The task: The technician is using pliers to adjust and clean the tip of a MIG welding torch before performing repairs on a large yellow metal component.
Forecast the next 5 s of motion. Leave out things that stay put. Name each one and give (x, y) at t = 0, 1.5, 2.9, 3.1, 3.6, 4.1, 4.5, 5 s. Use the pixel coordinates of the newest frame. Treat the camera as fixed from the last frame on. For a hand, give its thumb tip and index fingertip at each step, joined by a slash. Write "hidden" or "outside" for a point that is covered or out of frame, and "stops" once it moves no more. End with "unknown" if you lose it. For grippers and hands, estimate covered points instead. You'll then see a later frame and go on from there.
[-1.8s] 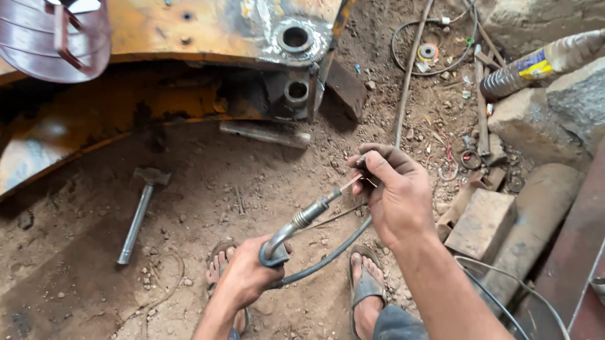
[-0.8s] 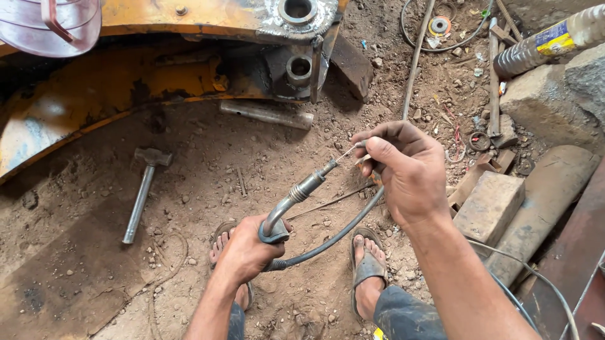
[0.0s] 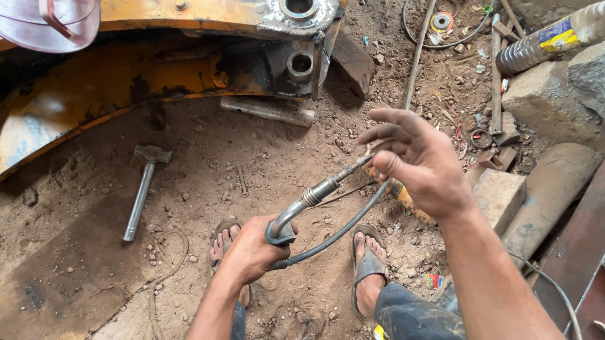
small torch contact tip: (363, 161) (370, 182) (358, 180) (357, 183) (357, 170) (357, 174) stops
right hand: (370, 156)/(369, 118) (363, 157)/(357, 160) (356, 177)/(363, 192) (357, 173)/(361, 184) (368, 160)/(359, 151) (357, 167)/(354, 164) (355, 167)/(355, 166) (354, 173)/(359, 178)

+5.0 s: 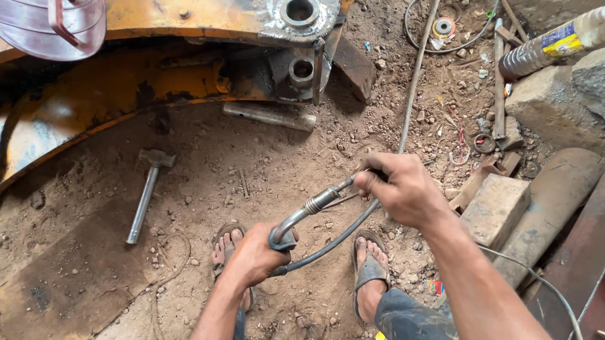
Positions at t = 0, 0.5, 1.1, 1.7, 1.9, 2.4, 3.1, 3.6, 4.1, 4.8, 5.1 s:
MIG welding torch with blue handle: (281, 236) (284, 235) (282, 235) (283, 237) (283, 236) (281, 235) (280, 236) (286, 219) (256, 192) (287, 217) (290, 219)
small torch contact tip: (356, 178) (356, 183) (354, 177) (355, 180) (354, 181) (353, 174) (352, 175) (351, 164) (353, 163) (357, 160) (359, 159)
left hand: (287, 261)/(293, 248) (289, 261)/(290, 252) (289, 259)/(294, 247) (290, 261)/(293, 249) (289, 261)/(293, 250) (288, 259)/(293, 247) (285, 260)/(291, 246) (290, 248)/(295, 233) (264, 211)/(269, 197) (292, 242)/(294, 227) (296, 243)/(292, 233)
right hand: (357, 177)/(362, 182) (360, 167)/(364, 187) (364, 164)/(358, 163) (364, 165)/(357, 159) (357, 173)/(357, 174) (414, 130)/(406, 120) (379, 174)/(376, 145) (527, 173)/(514, 173) outside outside outside

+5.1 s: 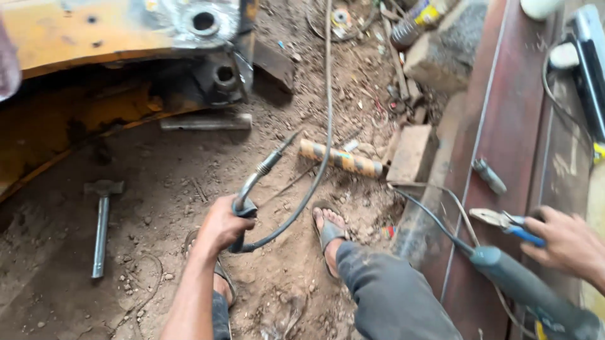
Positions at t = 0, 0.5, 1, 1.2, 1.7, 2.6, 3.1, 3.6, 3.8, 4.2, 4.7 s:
MIG welding torch with blue handle: (243, 205) (206, 198) (212, 213) (216, 216) (220, 220) (220, 220) (220, 219) (218, 212) (219, 211) (224, 217) (223, 220)
blue-handled pliers: (509, 224) (311, 133) (250, 129) (252, 132) (252, 137) (256, 140) (255, 140) (253, 137) (253, 137) (252, 130) (257, 131)
small torch contact tip: (288, 141) (217, 99) (247, 132) (254, 141) (259, 156) (260, 154) (259, 154) (250, 144) (250, 139) (261, 157) (263, 160)
left hand: (253, 224)/(247, 217) (235, 206)/(221, 203) (232, 231)/(228, 217) (234, 237)/(234, 221) (239, 245)/(239, 225) (237, 244)/(238, 223) (238, 243)/(237, 223) (239, 231)/(235, 218) (239, 227)/(235, 218) (242, 234)/(239, 222) (241, 237)/(239, 223)
right hand: (532, 246)/(533, 230) (335, 150)/(340, 149) (276, 167)/(273, 146) (275, 174)/(272, 157) (274, 179)/(278, 169) (274, 181)/(276, 169) (275, 182)/(276, 168) (278, 167)/(286, 168) (278, 166)/(285, 168) (274, 170)/(278, 153) (279, 166)/(288, 156)

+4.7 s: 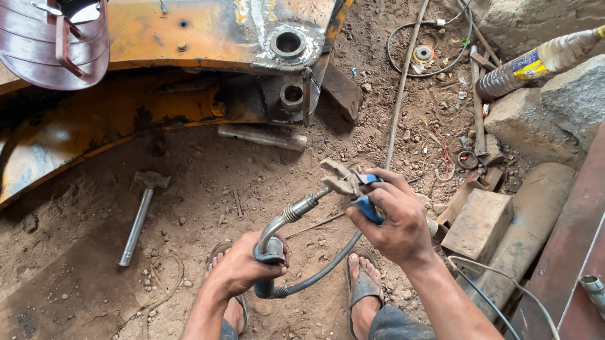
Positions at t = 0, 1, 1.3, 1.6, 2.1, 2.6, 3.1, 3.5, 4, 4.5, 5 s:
MIG welding torch with blue handle: (268, 247) (290, 234) (282, 232) (282, 232) (285, 239) (286, 240) (285, 243) stops
blue-handled pliers: (359, 189) (342, 202) (372, 179) (363, 180) (370, 179) (361, 185) (368, 178) (367, 178) (368, 178) (362, 180) (362, 180)
small torch contact tip: (325, 191) (337, 153) (325, 144) (328, 148) (339, 158) (345, 164) (344, 174) (337, 175) (337, 176) (338, 171) (332, 177)
left hand: (284, 272)/(285, 255) (303, 253)/(296, 243) (298, 249)/(290, 240) (296, 252)/(290, 245) (298, 263)/(294, 251) (300, 265)/(294, 253) stops
right hand: (349, 210)/(363, 201) (334, 229)/(339, 211) (363, 206)/(349, 183) (356, 206)/(352, 190) (374, 208)/(379, 151) (368, 210)/(367, 153) (370, 201)/(381, 149) (369, 198)/(384, 149) (368, 200)/(383, 150) (367, 203)/(369, 163) (366, 204)/(376, 153)

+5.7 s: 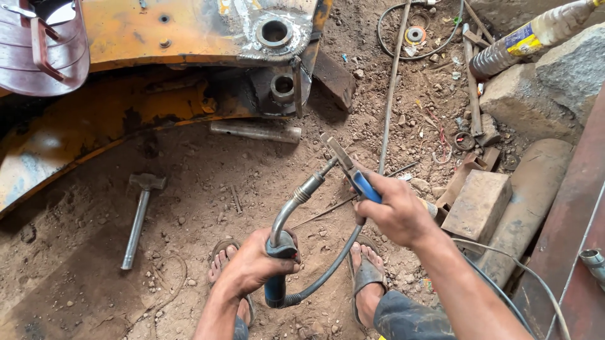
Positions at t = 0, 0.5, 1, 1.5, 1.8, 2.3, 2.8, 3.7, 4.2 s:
MIG welding torch with blue handle: (280, 244) (278, 252) (269, 248) (268, 246) (265, 220) (601, 272) outside stops
blue-handled pliers: (354, 174) (370, 189) (379, 178) (371, 178) (385, 153) outside outside outside outside
metal torch nozzle: (596, 265) (596, 265) (596, 265) (596, 265) (596, 265) hidden hidden (539, 252) (502, 318)
small torch contact tip: (331, 163) (342, 183) (330, 171) (327, 169) (405, 204) (537, 265) outside stops
left hand: (296, 272)/(292, 254) (288, 285)/(294, 261) (286, 281)/(290, 257) (284, 276)/(287, 255) (286, 243)/(278, 230) (550, 291)/(561, 259) (563, 274)/(578, 257) (517, 251)/(521, 245) outside/(486, 291)
right hand: (361, 205)/(355, 184) (388, 223)/(368, 204) (394, 217)/(360, 186) (371, 208)/(354, 168) (373, 176)/(372, 174) outside outside outside outside

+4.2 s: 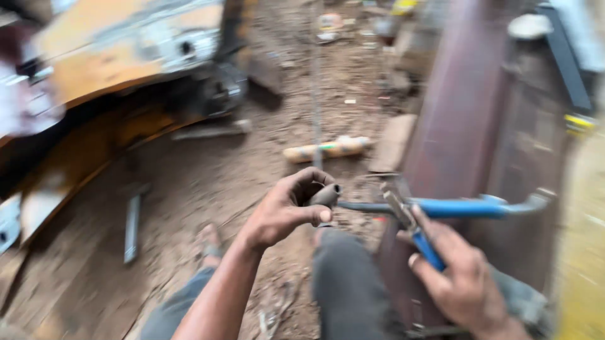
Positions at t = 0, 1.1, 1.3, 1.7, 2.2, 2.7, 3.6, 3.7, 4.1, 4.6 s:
blue-handled pliers: (414, 231) (266, 244) (266, 244) (262, 301) (346, 284) outside outside (300, 329) (267, 337) outside
metal torch nozzle: (324, 196) (202, 228) (194, 237) (157, 318) outside outside outside outside (166, 322) (173, 331)
left hand: (331, 216)/(334, 189) (211, 219)/(205, 224) (208, 248)/(199, 230) (187, 318)/(177, 289) outside outside outside outside/(167, 315) (183, 299)/(191, 287) (184, 307)/(194, 296)
right hand: (417, 261)/(418, 212) (275, 257)/(274, 255) (275, 270)/(269, 265) (280, 325)/(255, 272) (359, 333)/(342, 293) outside/(303, 321) outside outside/(301, 338) outside outside

